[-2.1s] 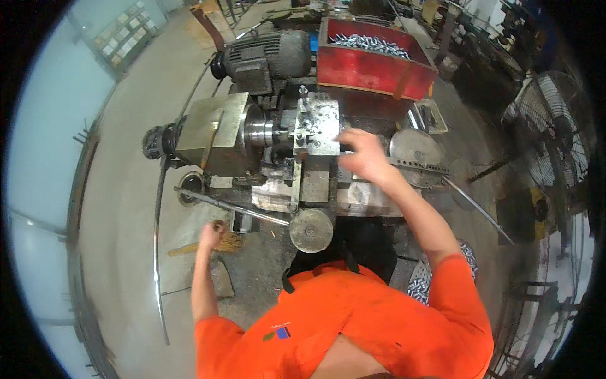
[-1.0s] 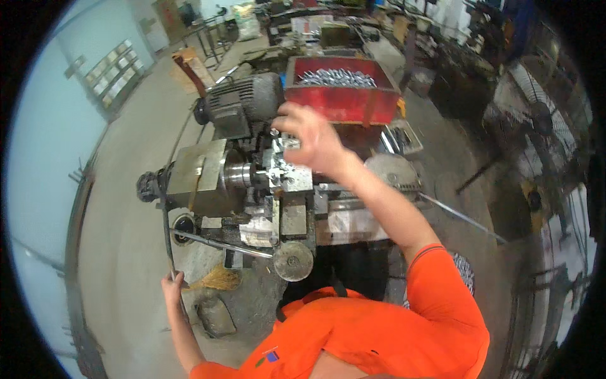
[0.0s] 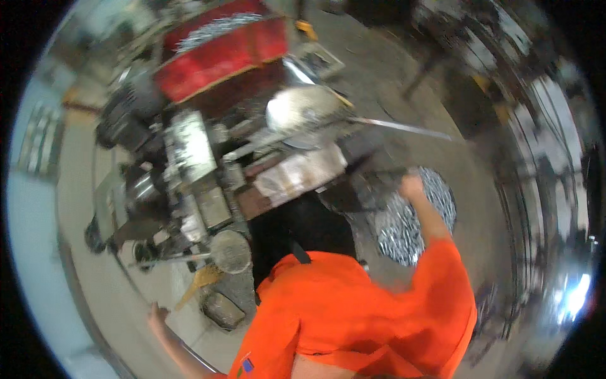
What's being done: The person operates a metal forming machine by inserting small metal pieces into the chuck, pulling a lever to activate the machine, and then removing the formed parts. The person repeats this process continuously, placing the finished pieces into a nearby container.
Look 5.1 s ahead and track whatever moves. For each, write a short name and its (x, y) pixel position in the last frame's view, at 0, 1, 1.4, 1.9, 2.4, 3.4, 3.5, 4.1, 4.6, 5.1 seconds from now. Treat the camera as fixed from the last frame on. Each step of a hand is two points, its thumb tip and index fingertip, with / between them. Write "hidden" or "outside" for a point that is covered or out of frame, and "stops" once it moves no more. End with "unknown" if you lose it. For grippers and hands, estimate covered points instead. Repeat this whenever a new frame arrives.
long curved clamping lever: (135, 287) (147, 324) (147, 324) (149, 320) (160, 315) (146, 311) (149, 309) (126, 308) (134, 309) (134, 309)
feed lever with large disc and perforated link: (401, 127) (401, 127) (401, 127) (401, 127) (401, 127) (401, 127) (401, 127) (401, 127) (418, 134) (410, 152)
small metal piece: (353, 218) (226, 219) (231, 230) (176, 186) hidden hidden hidden (162, 178) stops
left hand: (155, 304)/(155, 305) (221, 221)/(224, 222) (234, 231)/(234, 236) (146, 306)/(142, 299) (185, 324)/(183, 328) (171, 333)/(171, 334) (171, 334)/(171, 335) (143, 309)/(137, 309) (188, 266)/(186, 263) (150, 258)/(157, 258)
right hand: (402, 188)/(405, 185) (251, 239)/(232, 229) (252, 244)/(238, 238) (185, 191)/(178, 186) (175, 180)/(171, 178) (173, 177)/(173, 174) (174, 177)/(174, 174) (186, 180)/(173, 175) (369, 134)/(362, 120) (419, 170)/(424, 160)

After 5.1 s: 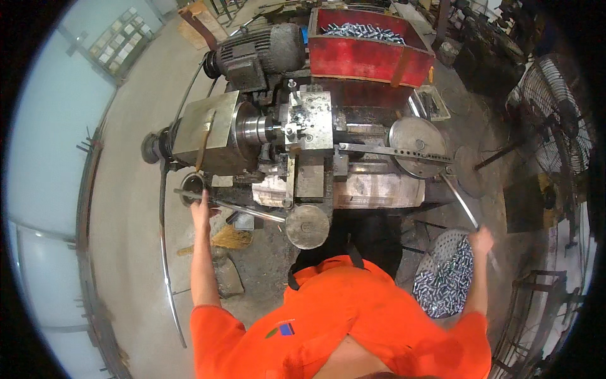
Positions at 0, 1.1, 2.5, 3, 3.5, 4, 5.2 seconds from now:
long curved clamping lever: (163, 232) (163, 232) (163, 232) (173, 227) (172, 209) (164, 206) (172, 256)
feed lever with large disc and perforated link: (471, 217) (487, 197) stops
small metal piece: hidden hidden hidden hidden hidden (457, 248) (317, 197)
left hand: (204, 192)/(209, 196) (210, 190)/(215, 194) (152, 236)/(149, 236) (189, 254)/(186, 258) (180, 235)/(179, 233) (175, 231)/(174, 231) (320, 201)/(313, 206)
right hand: (473, 235)/(479, 229) (486, 202)/(497, 191) (275, 141)/(275, 133) (297, 111)/(294, 99) (387, 189)/(380, 172) (451, 254)/(454, 251) (331, 225)/(316, 209)

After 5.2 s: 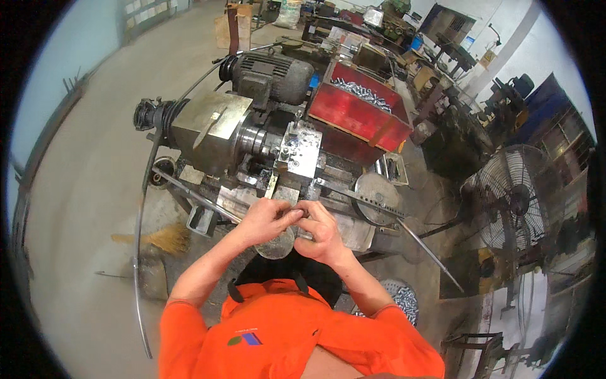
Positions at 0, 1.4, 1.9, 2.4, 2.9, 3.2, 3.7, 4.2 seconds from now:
long curved clamping lever: (139, 220) (138, 217) (108, 194) (122, 192) stops
feed lever with large disc and perforated link: (431, 254) (431, 254) (431, 254) (432, 254) (412, 271) (373, 271) (374, 268) (427, 254)
small metal piece: (296, 210) hidden (265, 146) (270, 146) stops
left hand: (298, 215)/(287, 219) (132, 260)/(128, 260) (96, 229)/(92, 225) (184, 227)/(181, 220) (165, 183)/(165, 190) (175, 181)/(178, 184) (176, 180)/(176, 190) (173, 183)/(177, 189)
right hand: (302, 238)/(294, 220) (271, 153)/(276, 150) (271, 158)/(269, 150) (393, 232)/(394, 221) (412, 285)/(418, 281) (364, 307)/(369, 304) (364, 306)/(370, 298) (416, 258)/(434, 246)

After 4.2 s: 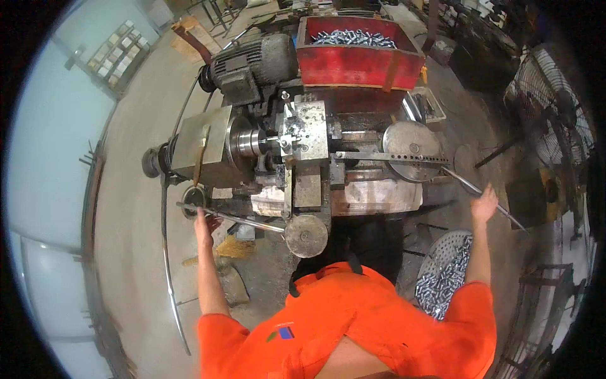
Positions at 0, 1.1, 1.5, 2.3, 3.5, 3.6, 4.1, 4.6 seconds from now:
long curved clamping lever: (165, 242) (165, 242) (166, 234) (179, 237) (166, 222) (168, 223) (181, 270) (181, 270)
small metal piece: hidden hidden hidden hidden (448, 245) (444, 240) (411, 204) (318, 204)
left hand: (204, 209)/(211, 211) (211, 232)/(208, 230) (171, 254)/(167, 261) (197, 262)/(186, 264) (175, 245)/(175, 247) (176, 246)/(177, 250) (218, 230)/(210, 216) (323, 210)/(316, 211)
right hand: (474, 201)/(490, 184) (335, 155)/(328, 137) (269, 156)/(267, 148) (275, 149)/(277, 142) (445, 251)/(448, 250) (445, 251)/(448, 250) (412, 227)/(409, 210) (337, 231)/(322, 218)

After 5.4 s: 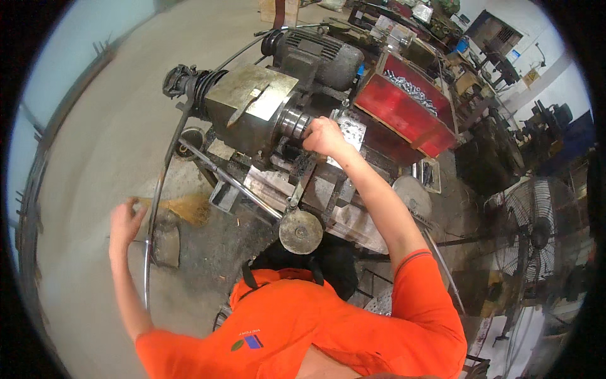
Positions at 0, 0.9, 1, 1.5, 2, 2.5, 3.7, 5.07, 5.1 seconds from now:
long curved clamping lever: (155, 201) (128, 165) (134, 158) (147, 162) (147, 162) (147, 162) (147, 162) (163, 164) (164, 163)
feed lever with large disc and perforated link: (445, 270) (445, 270) (445, 270) (451, 275) (422, 283) (390, 278) (447, 267) stops
left hand: (145, 207)/(137, 200) (115, 190)/(112, 185) (127, 180)/(122, 174) (196, 182)/(196, 178) (194, 149)/(195, 156) (199, 152)/(198, 150) (216, 194)/(206, 192) (157, 204)/(146, 207) (156, 205)/(146, 207)
right hand: (311, 142)/(309, 137) (314, 143)/(312, 137) (324, 150)/(321, 139) (429, 249)/(432, 240) (420, 312)/(426, 309) (367, 324)/(369, 320) (378, 284)/(386, 274) (298, 142)/(299, 137) (299, 142)/(302, 136)

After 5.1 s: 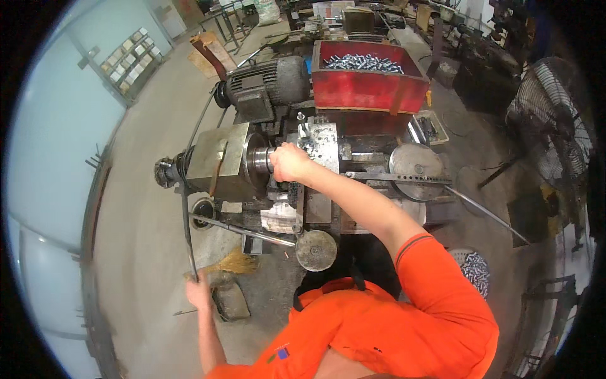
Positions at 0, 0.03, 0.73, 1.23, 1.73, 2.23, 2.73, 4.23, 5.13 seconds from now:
long curved clamping lever: (187, 242) (188, 240) (181, 223) (181, 228) (196, 230) (197, 268) (197, 268) (165, 250) (172, 245)
small metal piece: hidden hidden hidden (450, 280) (441, 261) (359, 223) (352, 225) (316, 143) (290, 158)
left hand: (199, 273)/(193, 279) (199, 274)/(193, 279) (188, 257)/(188, 258) (186, 253)/(187, 254) (197, 254)/(186, 245) (345, 223)/(360, 237) (342, 227)/(340, 236) (160, 277)/(159, 277) (231, 239)/(225, 235)
right hand: (283, 172)/(283, 166) (284, 171)/(284, 165) (394, 246)/(396, 230) (446, 290)/(449, 287) (444, 267)/(444, 263) (366, 252)/(356, 236) (352, 250)/(340, 237) (293, 162)/(292, 158) (493, 225)/(497, 213)

